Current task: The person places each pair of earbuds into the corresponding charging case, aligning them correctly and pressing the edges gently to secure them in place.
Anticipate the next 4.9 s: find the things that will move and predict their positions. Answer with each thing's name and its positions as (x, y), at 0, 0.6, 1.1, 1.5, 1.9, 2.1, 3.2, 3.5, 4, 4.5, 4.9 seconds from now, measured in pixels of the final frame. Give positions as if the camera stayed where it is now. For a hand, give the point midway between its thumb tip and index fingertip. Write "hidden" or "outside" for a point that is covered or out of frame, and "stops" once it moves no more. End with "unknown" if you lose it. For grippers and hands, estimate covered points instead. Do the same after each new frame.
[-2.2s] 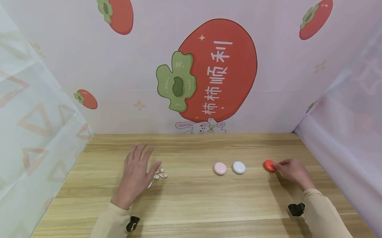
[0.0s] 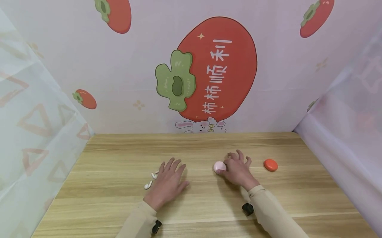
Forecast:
pink earbud charging case: (220, 167) (218, 168) (217, 168) (215, 165) (215, 163) (214, 162) (210, 159) (211, 158) (208, 160) (203, 164) (201, 166)
left hand: (187, 175) (173, 168) (164, 165) (165, 165) (167, 164) (168, 164) (176, 163) unknown
right hand: (221, 170) (219, 171) (219, 169) (217, 167) (216, 165) (215, 165) (212, 162) (213, 161) (210, 164) (205, 168) (202, 170)

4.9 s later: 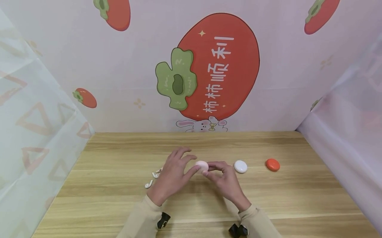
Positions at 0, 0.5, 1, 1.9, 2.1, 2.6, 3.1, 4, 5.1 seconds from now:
pink earbud charging case: (202, 167) (201, 167) (201, 167) (204, 163) (207, 160) (210, 158) (211, 157) (210, 157) hidden
left hand: (198, 164) (198, 166) (198, 164) (194, 157) (186, 155) (166, 152) (164, 157) (164, 164) (165, 169)
right hand: (203, 170) (203, 171) (204, 171) (207, 167) (210, 165) (213, 162) stops

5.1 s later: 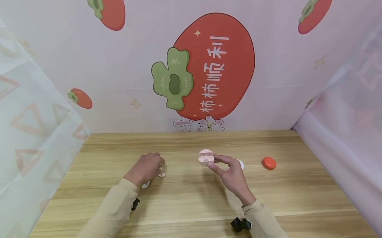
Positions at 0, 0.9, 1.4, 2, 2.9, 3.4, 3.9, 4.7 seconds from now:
pink earbud: hidden hidden hidden (163, 161) (173, 159) (177, 160) (179, 161) (184, 159)
left hand: (162, 169) (159, 172) (158, 172) (164, 164) (175, 162) (179, 162) (180, 163) (185, 160)

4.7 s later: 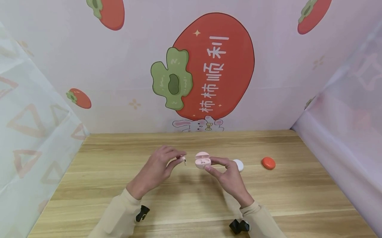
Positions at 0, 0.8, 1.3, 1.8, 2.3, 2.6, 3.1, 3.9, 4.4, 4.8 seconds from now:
pink earbud: (183, 159) (191, 159) (196, 160) stops
left hand: (184, 160) (190, 160) (194, 161) (196, 162) (195, 162) (195, 164) (195, 164) (175, 161) (171, 167) (166, 172)

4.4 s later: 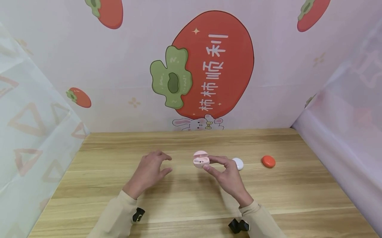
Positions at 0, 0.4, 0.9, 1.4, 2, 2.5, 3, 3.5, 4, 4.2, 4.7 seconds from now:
pink earbud: hidden (164, 173) (163, 173) (164, 172) (174, 162) (175, 157) (180, 156) (188, 156) (194, 158) stops
left hand: (171, 166) (166, 171) (163, 175) (164, 175) (175, 164) (176, 159) (181, 158) (190, 157) (194, 159) stops

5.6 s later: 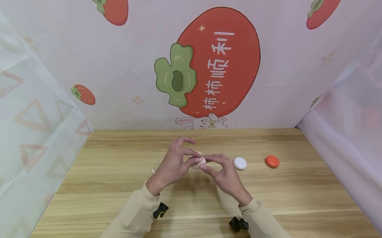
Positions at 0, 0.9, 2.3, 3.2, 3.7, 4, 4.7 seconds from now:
pink earbud charging case: (199, 162) (200, 160) (198, 162) (202, 162) (210, 160) (221, 159) (249, 162)
left hand: (201, 161) (200, 155) (195, 157) (199, 159) (194, 153) (184, 153) (167, 154)
right hand: (200, 164) (201, 163) (201, 165) (203, 164) (212, 162) (224, 161) (253, 164)

